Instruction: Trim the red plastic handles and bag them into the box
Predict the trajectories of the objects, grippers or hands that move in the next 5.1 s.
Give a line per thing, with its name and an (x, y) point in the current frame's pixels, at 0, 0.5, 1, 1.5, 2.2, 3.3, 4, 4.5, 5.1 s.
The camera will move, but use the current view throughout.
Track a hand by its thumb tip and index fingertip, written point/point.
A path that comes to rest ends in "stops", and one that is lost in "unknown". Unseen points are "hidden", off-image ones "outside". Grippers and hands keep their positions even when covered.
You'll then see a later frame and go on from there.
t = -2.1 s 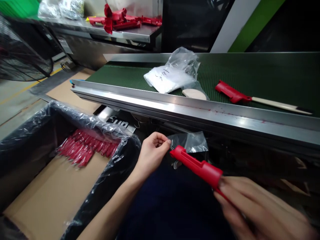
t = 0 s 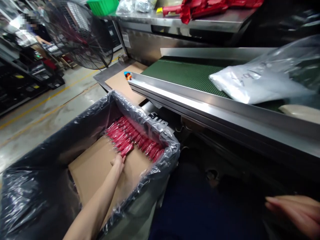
red plastic handle: outside outside outside outside outside (262, 188) (216, 186) (219, 181) (249, 203)
small clear plastic bag: hidden hidden hidden hidden hidden hidden (319, 101) outside (314, 205)

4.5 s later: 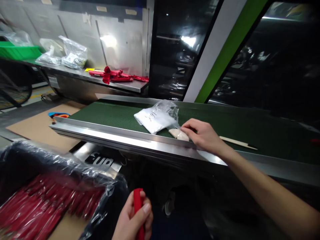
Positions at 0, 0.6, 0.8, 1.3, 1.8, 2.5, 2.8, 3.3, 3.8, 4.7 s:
red plastic handle: (139, 213) (159, 221) (168, 213) (176, 218) (171, 211) (158, 207) (162, 213) (174, 220) (174, 202) (206, 184)
small clear plastic bag: (177, 130) (176, 198) (187, 206) (194, 212) (195, 208) (173, 199) (176, 193) (193, 194) (192, 196) (177, 202)
left hand: (155, 196)/(146, 193) (178, 202)/(166, 196) (187, 214)/(174, 204) (192, 226)/(183, 214) (189, 215)/(179, 206) (167, 188)/(164, 190) (173, 191)/(163, 188) (190, 209)/(179, 200) (179, 205)/(176, 192) (166, 195)/(161, 182)
right hand: (182, 132)/(182, 136) (189, 195)/(184, 181) (187, 189)/(181, 183) (193, 196)/(182, 184) (196, 198)/(202, 202) (193, 226)/(184, 223) (193, 210)/(194, 217) (188, 214)/(193, 224) (193, 212)/(194, 217) (227, 213)/(223, 205)

